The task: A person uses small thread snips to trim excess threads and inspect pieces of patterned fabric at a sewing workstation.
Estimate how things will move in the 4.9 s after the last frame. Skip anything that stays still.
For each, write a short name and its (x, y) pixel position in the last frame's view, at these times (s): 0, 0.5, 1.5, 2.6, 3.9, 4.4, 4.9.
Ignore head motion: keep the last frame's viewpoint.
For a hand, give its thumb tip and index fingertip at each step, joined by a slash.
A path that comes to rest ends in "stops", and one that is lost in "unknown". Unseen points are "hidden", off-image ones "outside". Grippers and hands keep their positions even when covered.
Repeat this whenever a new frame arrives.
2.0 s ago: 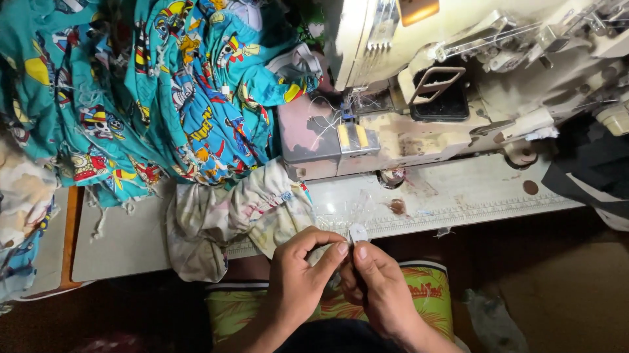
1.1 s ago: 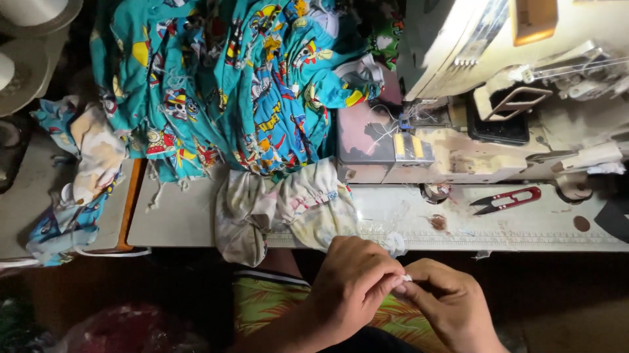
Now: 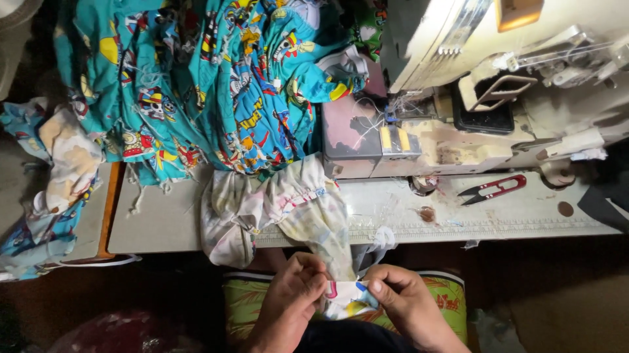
white patterned garment: (285, 214) (287, 212) (283, 212) (357, 145) (354, 141) (338, 130) (330, 138)
left hand: (324, 276)/(321, 271) (347, 295)/(349, 275) (336, 278)/(345, 262) (365, 85)/(354, 100) (395, 79)/(391, 59) (375, 91)/(377, 82) (362, 97)/(361, 103)
right hand: (369, 282)/(370, 296) (380, 295)/(372, 284) (373, 286)/(373, 272) (375, 155)/(376, 190) (391, 164)/(382, 179) (409, 156)/(385, 186) (400, 143)/(385, 123)

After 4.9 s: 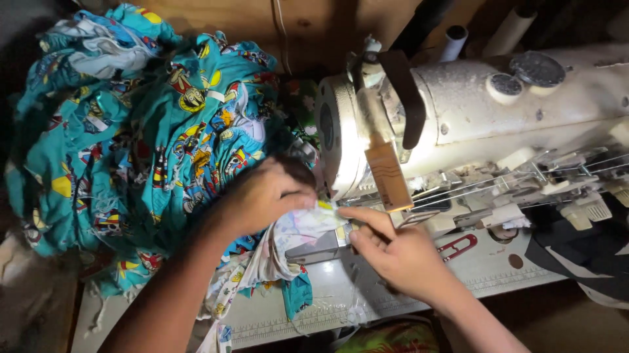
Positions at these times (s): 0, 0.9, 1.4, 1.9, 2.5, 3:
white patterned garment: (290, 238) (285, 252) (327, 251) (325, 258) (333, 228) (313, 254)
left hand: (313, 201)/(315, 199) (321, 207)/(321, 211) (341, 257)/(349, 246) (331, 241)/(324, 230) (343, 274)/(338, 272) (315, 224)/(318, 230)
right hand: (354, 236)/(340, 214) (344, 229)/(347, 240) (340, 303)/(344, 313) (344, 301)/(340, 292) (341, 279)/(336, 264) (339, 272)/(336, 267)

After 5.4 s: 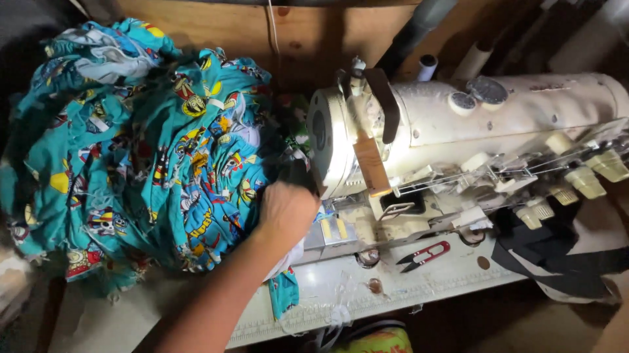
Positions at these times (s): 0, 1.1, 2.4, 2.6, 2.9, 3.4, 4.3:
red thread snips: (424, 257) (310, 229) (341, 280) (346, 273) (366, 273) (365, 280) (396, 266)
white patterned garment: (290, 257) (278, 285) (233, 311) (230, 312) (233, 313) (236, 315) (260, 301)
left hand: (311, 200)/(300, 218) (277, 249)/(276, 259) (318, 287)/(318, 288) (320, 291)/(321, 289) (322, 287)/(324, 282) (324, 270)/(334, 274) outside/(324, 352)
right hand: (607, 282)/(588, 258) (309, 239)/(311, 221) (335, 286)/(344, 273) (347, 285)/(348, 270) (346, 275)/(344, 279) (342, 288)/(340, 297) (394, 271)/(403, 252)

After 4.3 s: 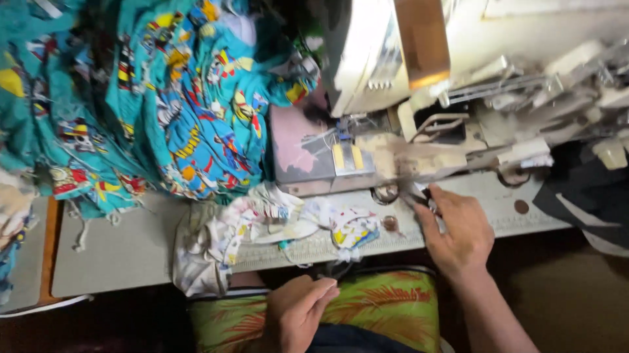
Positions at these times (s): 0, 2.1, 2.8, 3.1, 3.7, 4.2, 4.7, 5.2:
red thread snips: (425, 199) (435, 210) stops
right hand: (418, 206)/(431, 186) (316, 341)/(292, 317) (340, 333)/(337, 271) (330, 335)/(341, 317) (328, 326)/(326, 312) outside/(362, 312) (381, 327)/(370, 306) (429, 342)/(421, 315)

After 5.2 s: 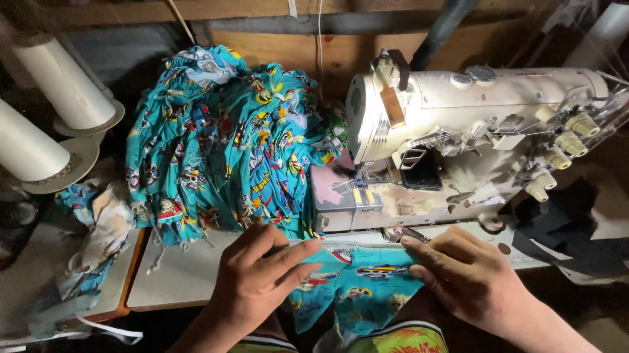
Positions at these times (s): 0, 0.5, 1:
teal cartoon-print garment: (352, 284) (312, 241) (338, 238)
left hand: (314, 261)/(315, 236) (313, 163)/(311, 169) (347, 180)/(345, 167)
right hand: (414, 268)/(405, 241) (350, 256)/(365, 277) (377, 241)/(365, 250)

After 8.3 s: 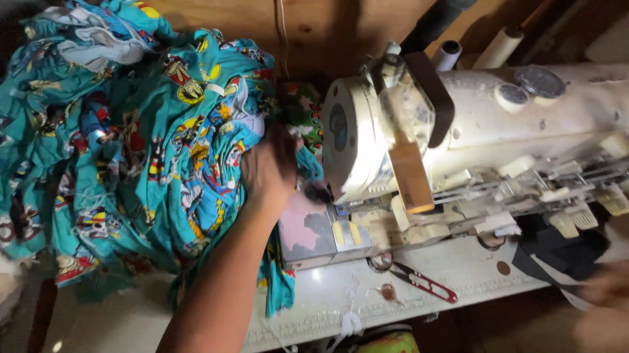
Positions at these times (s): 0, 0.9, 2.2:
red thread snips: (425, 282) (322, 233) (337, 277)
teal cartoon-print garment: (278, 260) (270, 283) (224, 335)
left hand: (294, 136)/(286, 136) (289, 229)/(287, 242) (293, 271)/(290, 286)
right hand: (575, 287)/(551, 268) (329, 240)/(333, 219) (333, 301)/(339, 269)

